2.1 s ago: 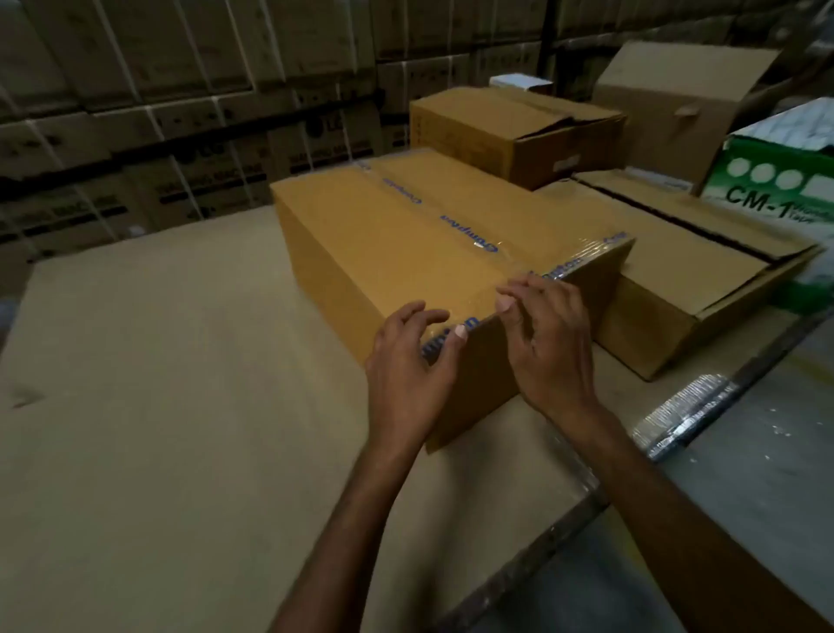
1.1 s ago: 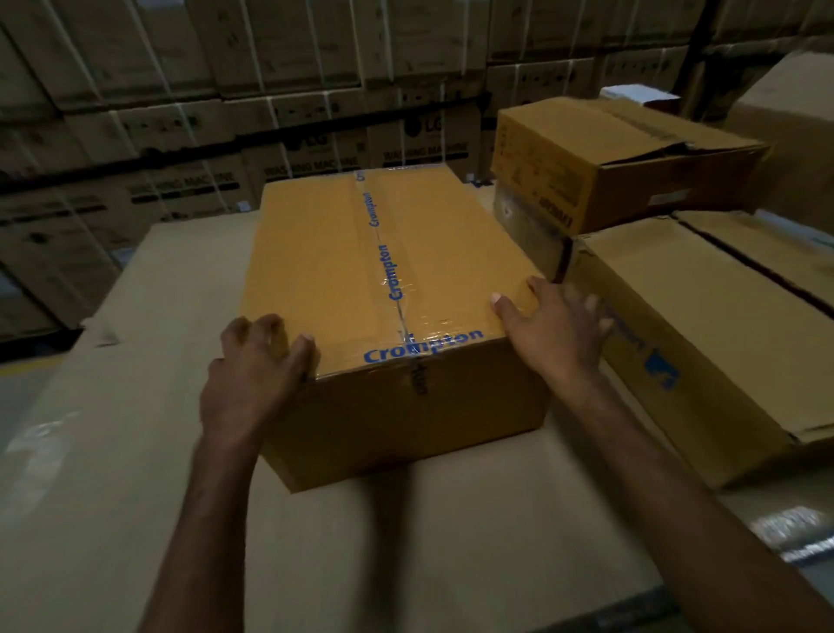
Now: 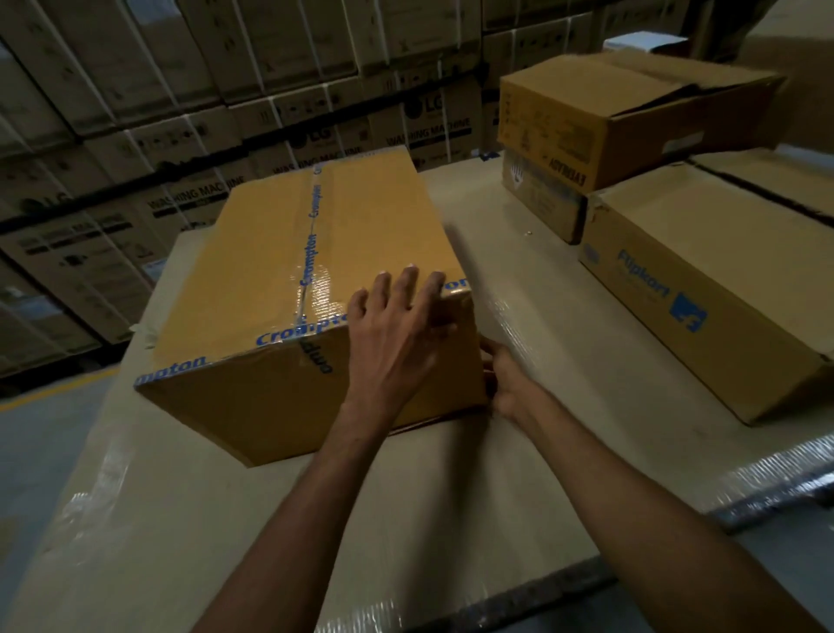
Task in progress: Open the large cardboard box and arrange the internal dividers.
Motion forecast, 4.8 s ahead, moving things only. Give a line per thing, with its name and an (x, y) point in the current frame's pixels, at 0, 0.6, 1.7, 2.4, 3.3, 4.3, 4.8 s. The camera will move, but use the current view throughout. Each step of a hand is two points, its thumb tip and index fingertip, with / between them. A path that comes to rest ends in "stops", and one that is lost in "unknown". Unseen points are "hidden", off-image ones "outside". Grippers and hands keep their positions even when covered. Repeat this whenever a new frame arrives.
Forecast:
large yellow-brown Crompton cardboard box: (315, 300) (271, 294) (171, 312) (163, 303) (144, 369) (167, 374) (180, 363)
left hand: (443, 324)/(427, 272) (341, 271)/(297, 222) outside outside (27, 461)/(70, 454) (238, 372)/(247, 335) (264, 347)/(272, 323)
right hand: (471, 336)/(461, 357) (411, 346)/(381, 354) (251, 202)/(271, 217) (190, 308)/(243, 212) (38, 454)/outside (291, 339)/(314, 331) (333, 324)/(368, 289)

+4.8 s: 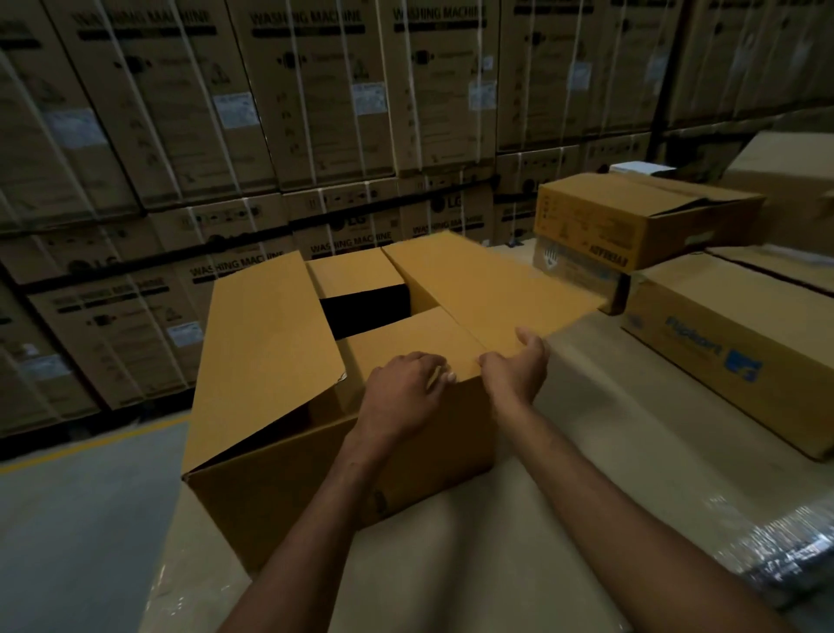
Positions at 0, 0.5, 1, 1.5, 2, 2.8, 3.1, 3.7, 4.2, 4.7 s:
large yellow-brown Crompton cardboard box: (358, 385) (339, 398) (336, 395) (335, 410) (339, 430) (349, 464) (372, 445) (367, 438) (377, 451) (320, 452)
left hand: (450, 368)/(443, 352) (414, 321)/(413, 331) (423, 312)/(423, 319) (359, 430)/(320, 355) (233, 412)/(242, 349) (521, 369)/(510, 354) (532, 417)/(530, 414) (529, 430)/(539, 395) (403, 431)/(401, 364) (22, 455)/outside
right hand: (490, 355)/(516, 328) (460, 358)/(452, 350) (464, 351)/(458, 349) (460, 391)/(453, 356) (445, 371)/(423, 321) (515, 372)/(530, 336) (571, 394)/(658, 363) (554, 404)/(592, 408) (418, 404)/(405, 408) (152, 449)/(90, 407)

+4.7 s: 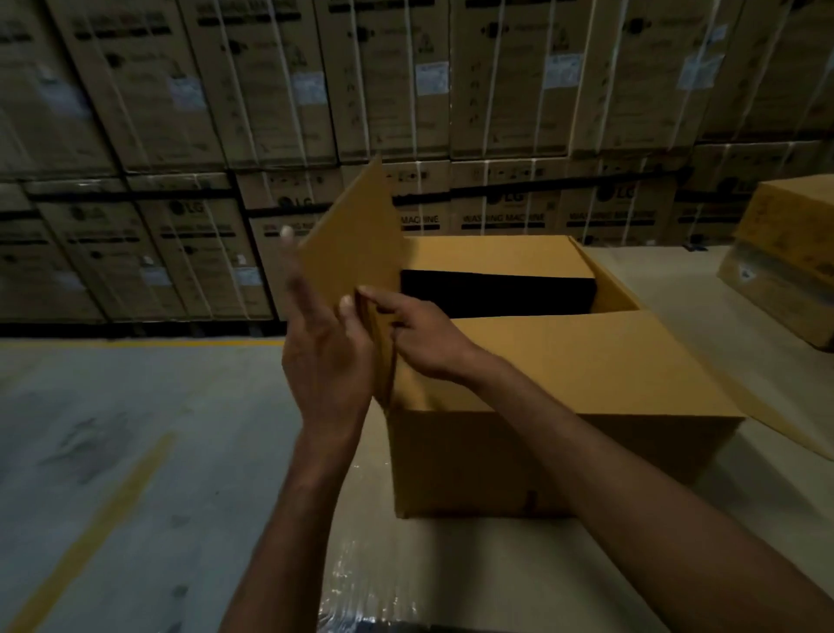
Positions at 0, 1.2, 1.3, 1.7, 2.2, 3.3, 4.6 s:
large yellow-brown Crompton cardboard box: (528, 365) (500, 370) (502, 369) (543, 383) (554, 375) (514, 392) (494, 370)
left hand: (352, 299)/(286, 239) (413, 312)/(412, 299) (442, 300)/(440, 285) (467, 201)/(456, 212) (501, 431)/(497, 375) (474, 320)/(469, 302) (446, 270)/(446, 234)
right hand: (395, 329)/(363, 288) (468, 301)/(471, 323) (475, 289)/(474, 300) (506, 234)/(514, 254) (563, 464)/(531, 440) (535, 317)/(520, 288) (534, 276)/(527, 241)

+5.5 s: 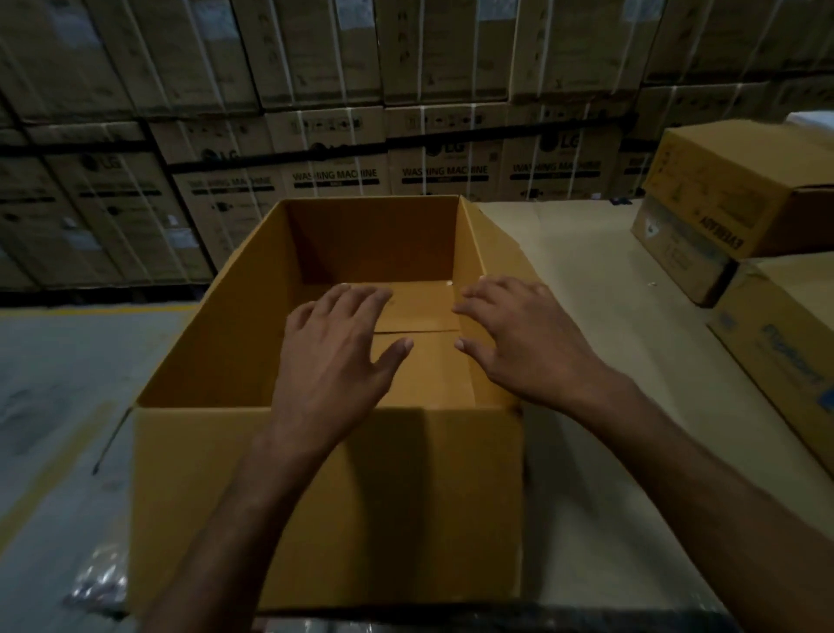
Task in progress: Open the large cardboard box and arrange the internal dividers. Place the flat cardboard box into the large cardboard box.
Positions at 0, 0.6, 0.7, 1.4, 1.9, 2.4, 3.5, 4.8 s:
flat brown Flipkart cardboard box: (786, 339) (786, 339) (786, 339) (786, 339) outside outside (813, 136) (383, 243)
left hand: (418, 342)/(391, 290) (646, 469)/(607, 401) (705, 494)/(668, 421) outside outside outside outside/(742, 125) (241, 264)/(223, 239)
right hand: (457, 341)/(453, 301) (678, 494)/(677, 449) (738, 518)/(737, 473) outside outside outside outside (437, 250)/(490, 241)

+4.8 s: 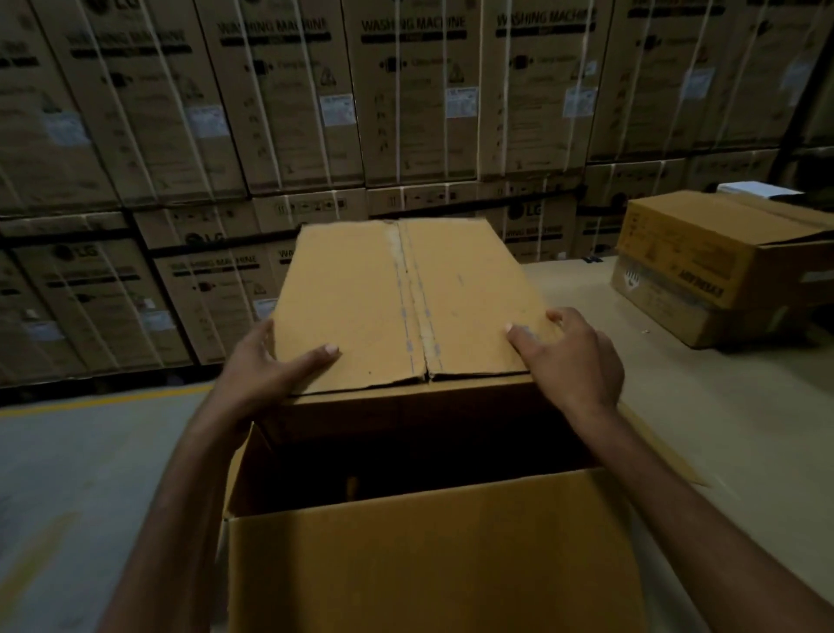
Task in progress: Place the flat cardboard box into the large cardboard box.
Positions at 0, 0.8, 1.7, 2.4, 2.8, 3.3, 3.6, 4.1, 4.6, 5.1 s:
flat brown Flipkart cardboard box: (410, 313) (407, 396) (377, 394) (388, 399) (395, 396) (408, 385) (412, 384) (408, 380) (391, 385) (393, 409)
left hand: (332, 349)/(300, 326) (365, 446)/(356, 408) (174, 370)/(189, 348) (373, 392)/(381, 385) (456, 346)/(478, 328) (542, 402)/(565, 355) (448, 392)/(453, 374) (353, 389)/(343, 387) (307, 402)/(324, 406) (341, 473)/(351, 439)
right hand: (513, 321)/(549, 309) (437, 428)/(433, 414) (261, 413)/(231, 387) (402, 421)/(398, 387) (477, 350)/(468, 325) (557, 359)/(566, 324) (486, 368)/(481, 363) (426, 370)/(436, 379) (435, 388)/(433, 408) (439, 470)/(420, 463)

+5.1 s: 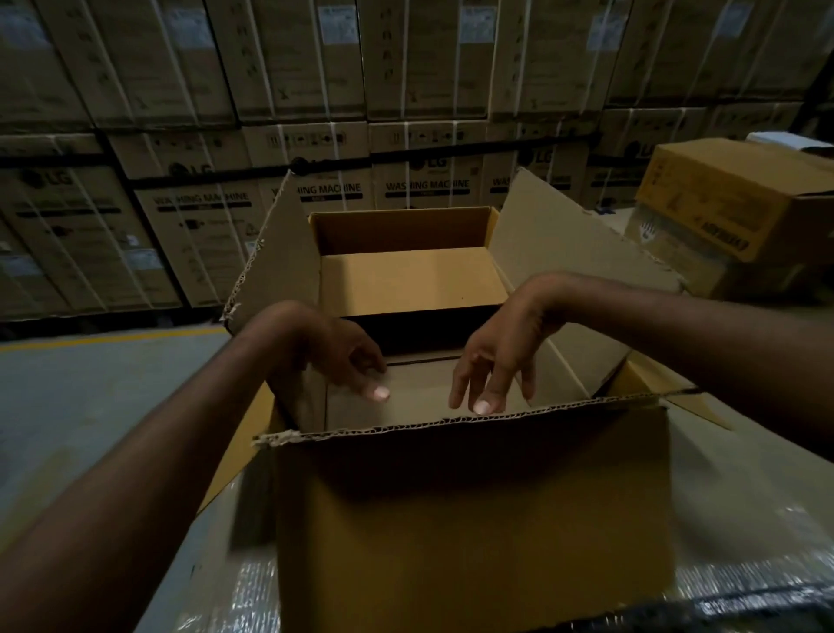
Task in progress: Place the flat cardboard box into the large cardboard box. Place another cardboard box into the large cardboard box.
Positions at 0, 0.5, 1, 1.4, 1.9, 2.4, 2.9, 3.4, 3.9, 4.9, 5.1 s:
flat brown Flipkart cardboard box: (430, 346) (419, 361) (413, 356) (419, 365) (417, 359) (424, 348) (429, 348) (429, 345) (439, 326) stops
left hand: (387, 406)/(384, 376) (371, 374)/(369, 344) (349, 263)/(354, 205) (335, 272)/(333, 234) (342, 313)/(342, 278) (266, 236)/(264, 235) (264, 234)/(265, 226) (303, 238)/(307, 217) (424, 261)/(411, 248) outside outside
right hand: (484, 406)/(457, 401) (426, 368)/(411, 321) (417, 240)/(400, 192) (436, 268)/(431, 212) (466, 313)/(473, 277) (550, 249)/(567, 203) (550, 244)/(565, 199) (550, 245)/(556, 196) (487, 294)/(492, 280) outside outside

